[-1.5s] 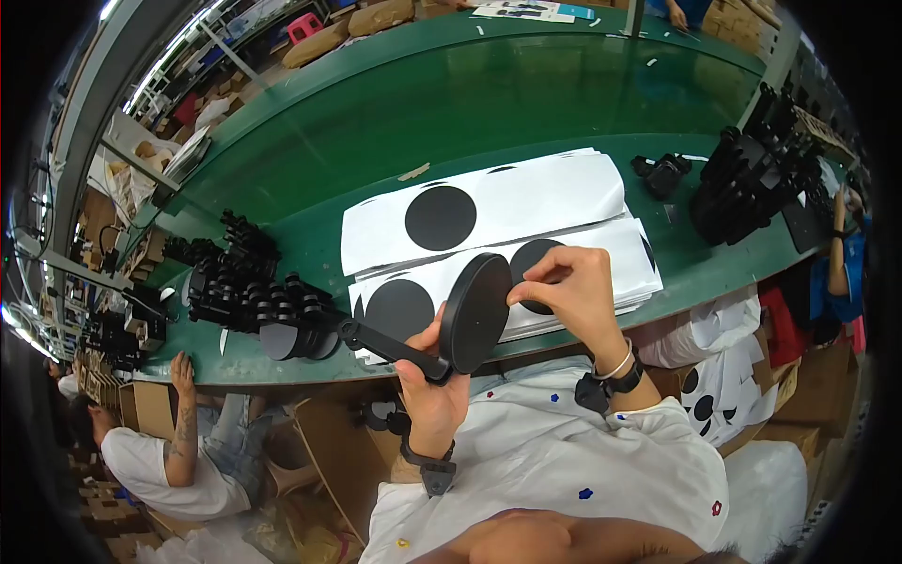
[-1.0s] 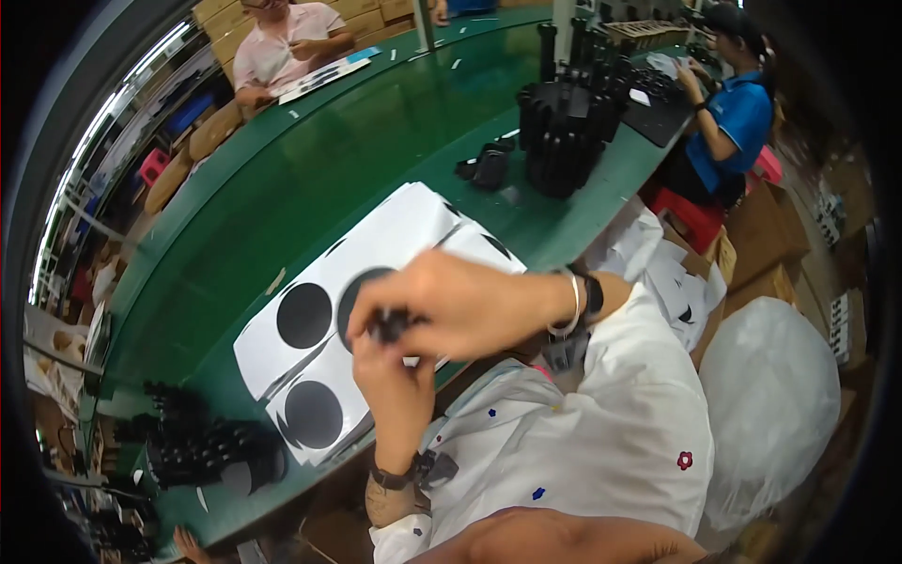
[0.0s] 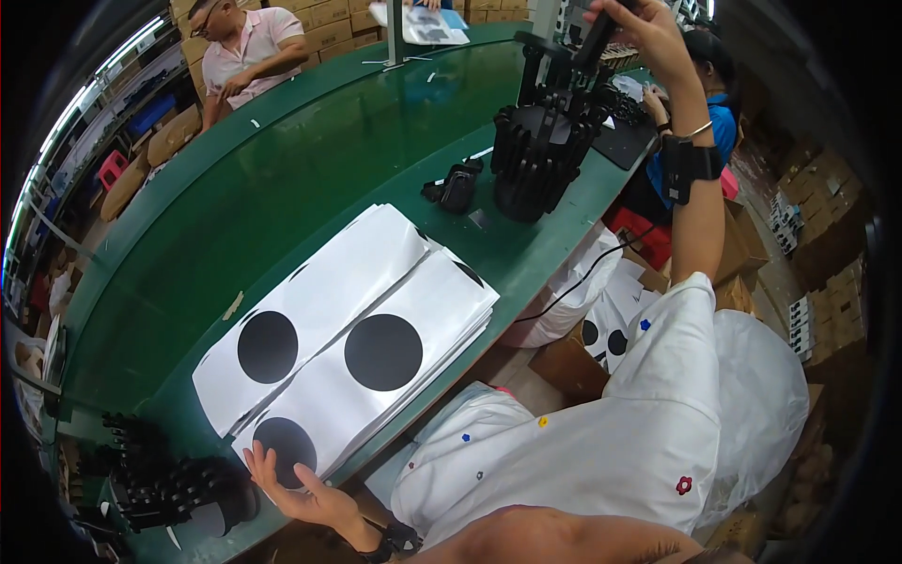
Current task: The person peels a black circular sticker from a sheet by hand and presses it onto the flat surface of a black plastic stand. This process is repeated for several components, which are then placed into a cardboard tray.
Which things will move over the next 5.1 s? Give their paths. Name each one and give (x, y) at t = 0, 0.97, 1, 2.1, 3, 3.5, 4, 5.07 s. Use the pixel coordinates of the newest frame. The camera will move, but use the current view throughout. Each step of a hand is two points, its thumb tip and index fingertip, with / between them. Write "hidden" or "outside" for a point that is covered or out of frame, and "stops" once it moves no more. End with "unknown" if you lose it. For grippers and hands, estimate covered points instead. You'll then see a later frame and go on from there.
black plastic stand: (564, 49) (538, 83) (534, 86) hidden hidden hidden hidden hidden
white sheet with two black stickers: (364, 369) (364, 369) (364, 369) (371, 403) (379, 404) (338, 371) (341, 336) hidden
left hand: (291, 465)/(269, 452) (277, 504)/(256, 495) (278, 504)/(257, 495) (351, 456)/(264, 455) (343, 450)/(257, 480) (313, 434)/(241, 481) (300, 403)/(231, 410) (284, 413)/(240, 409)
right hand: (594, 5)/(591, 2) (516, 64)/(524, 47) (514, 61)/(522, 41) (433, 356)/(426, 282) (448, 352)/(452, 314) (416, 302)/(410, 260) (424, 276)/(423, 242) (418, 294)/(387, 292)

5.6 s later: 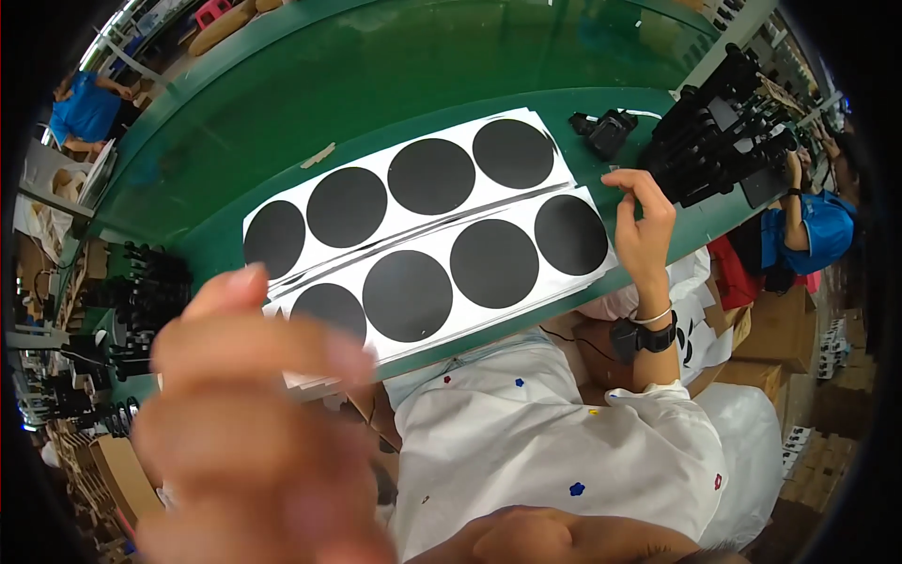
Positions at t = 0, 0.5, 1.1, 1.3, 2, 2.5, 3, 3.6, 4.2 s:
white sheet with four black stickers: (448, 282) (448, 282) (448, 282) (448, 282) (453, 280) (490, 279) (497, 283) (506, 284) (657, 284)
right hand: (629, 202)/(611, 184) (617, 227)/(603, 212) (459, 278)/(431, 276) (421, 283)/(393, 268) (623, 235)/(621, 222) (667, 255)/(667, 245) (677, 261)/(676, 250) (688, 260)/(683, 241) (797, 314)/(798, 301)

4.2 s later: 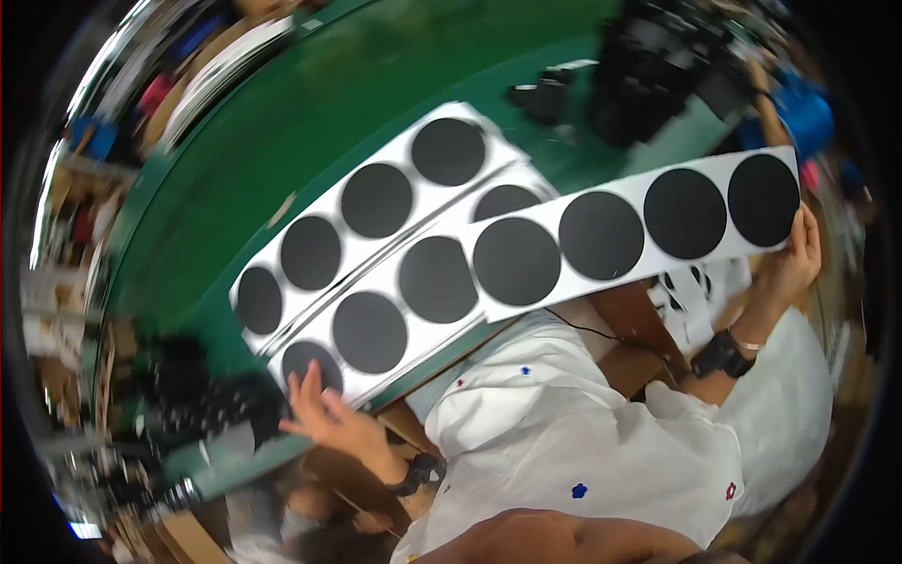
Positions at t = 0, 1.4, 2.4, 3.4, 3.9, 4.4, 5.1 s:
black round sticker: (310, 252) (310, 252) (315, 253) (405, 343) (359, 418) (358, 401) (354, 411)
black plastic stand: hidden hidden (233, 436) (230, 433) (331, 442) (331, 429) (334, 429)
left hand: (323, 386)/(310, 371) (312, 368)/(285, 358) (327, 320)/(278, 310) (249, 439)/(212, 445) (287, 493)/(264, 406) (288, 482)/(273, 378) (289, 489)/(280, 371)
right hand: (797, 213)/(795, 198) (406, 174)/(364, 183) (341, 238)/(319, 239) (435, 321)/(452, 307) (385, 396)/(401, 380) (390, 379)/(398, 369) (393, 379)/(401, 369)

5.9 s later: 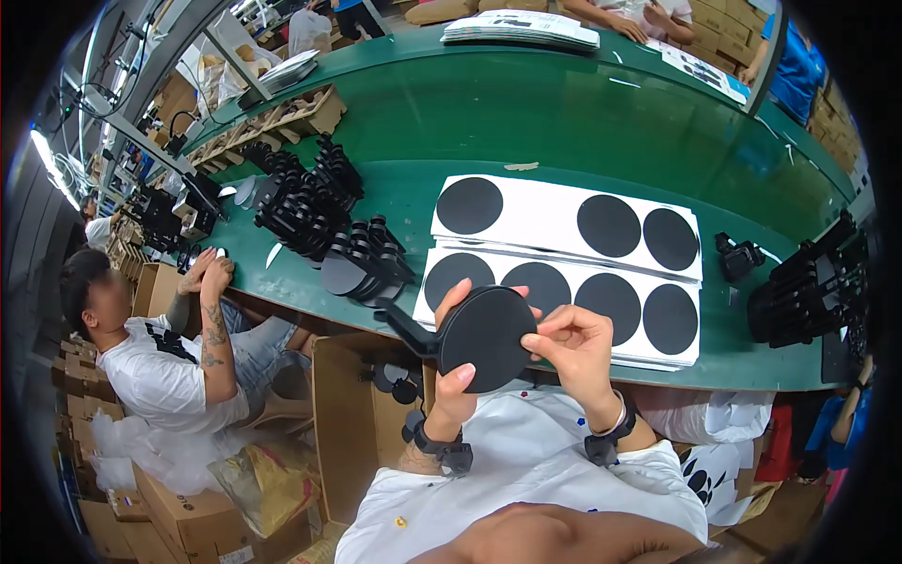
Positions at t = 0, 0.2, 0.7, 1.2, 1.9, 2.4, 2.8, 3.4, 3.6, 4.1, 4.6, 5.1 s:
black round sticker: (490, 340) (485, 339) (484, 329) (538, 296) (593, 295) hidden hidden hidden hidden hidden hidden hidden
black plastic stand: (471, 338) (465, 343) (473, 332) (499, 291) (571, 290) hidden (849, 256) (845, 272) (844, 273) (839, 265) stops
black plastic stand: hidden hidden hidden hidden hidden hidden (349, 257) (345, 258) (337, 258) (311, 285) (430, 277) (441, 279)
left hand: (472, 367)/(467, 272) (472, 374)/(454, 280) (434, 333)/(459, 269) (519, 312)/(508, 275) (556, 311)/(549, 288) (330, 278)/(314, 259) (325, 265)/(309, 241) (340, 276)/(326, 235) (338, 278)/(315, 241) (304, 305)/(283, 262) (416, 300)/(403, 231) (427, 295)/(409, 242)
right hand: (527, 337)/(536, 335) (519, 329)/(535, 331) (515, 358)/(523, 336) (578, 326)/(587, 297) (621, 321)/(643, 293) unknown

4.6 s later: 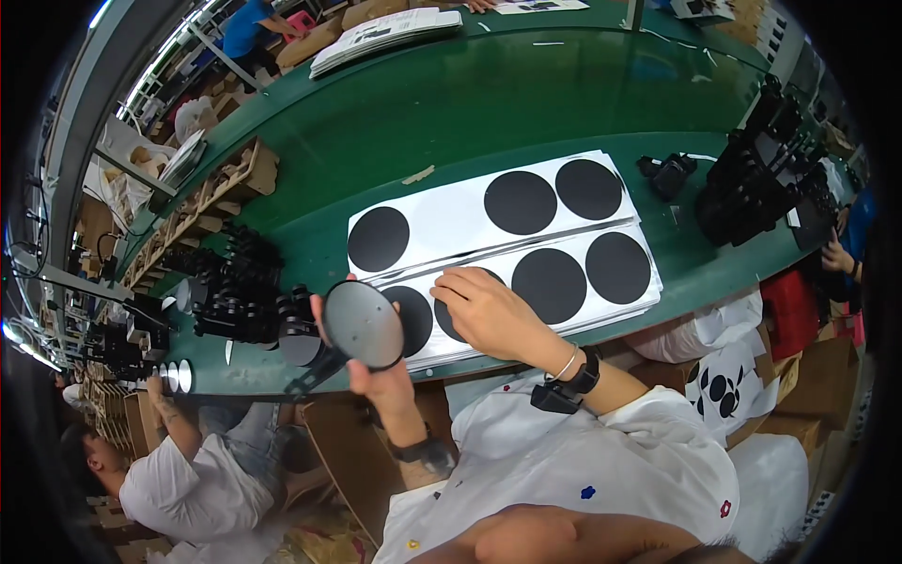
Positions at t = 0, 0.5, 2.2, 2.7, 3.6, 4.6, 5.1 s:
black round sticker: (465, 303) (466, 305) (468, 328) (475, 337) (466, 309) (307, 99) hidden
black plastic stand: (357, 331) (370, 326) (450, 335) (453, 348) (448, 324) (299, 99) (260, 76)
left hand: (349, 362)/(317, 295) (360, 349)/(328, 302) (453, 368)/(412, 281) (483, 384)/(395, 315) (422, 362)/(402, 296) (529, 298)/(497, 248) (510, 310)/(500, 268)
right hand: (458, 313)/(439, 297) (458, 315)/(434, 293) (515, 321)/(527, 313) (479, 306)/(484, 273) (503, 363)/(482, 349) (303, 72)/(307, 68) (277, 86)/(282, 78)

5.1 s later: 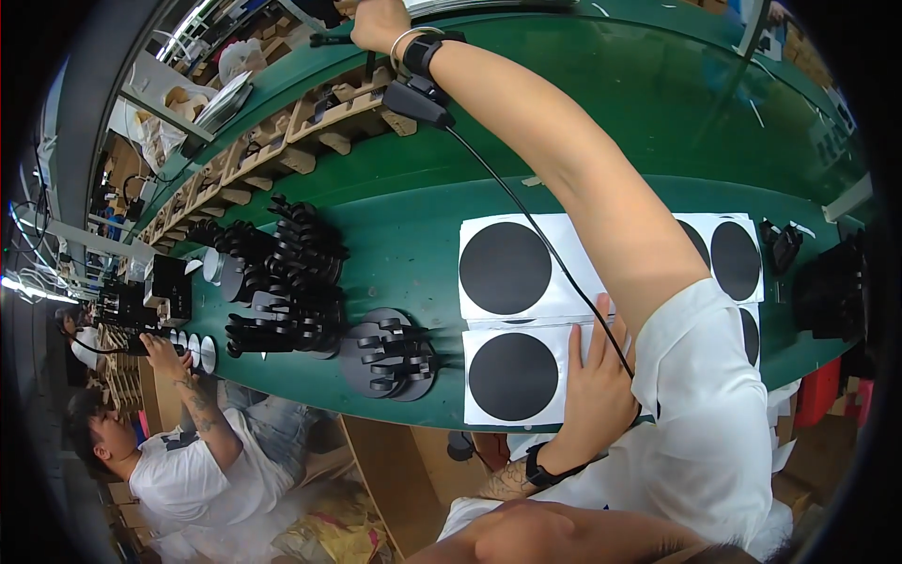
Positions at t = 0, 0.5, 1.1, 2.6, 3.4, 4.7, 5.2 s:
black round sticker: (691, 247) (691, 247) (669, 265) (741, 321) (609, 444) (578, 462) (575, 452)
black plastic stand: hidden hidden (380, 374) (370, 358) (577, 425) (545, 475) (545, 442)
right hand: (352, 32)/(359, 23) (366, 113)/(387, 89) (651, 254)/(633, 240) (756, 339)/(769, 336) (645, 422)/(663, 411) (595, 405)/(607, 389) (568, 433)/(540, 347)

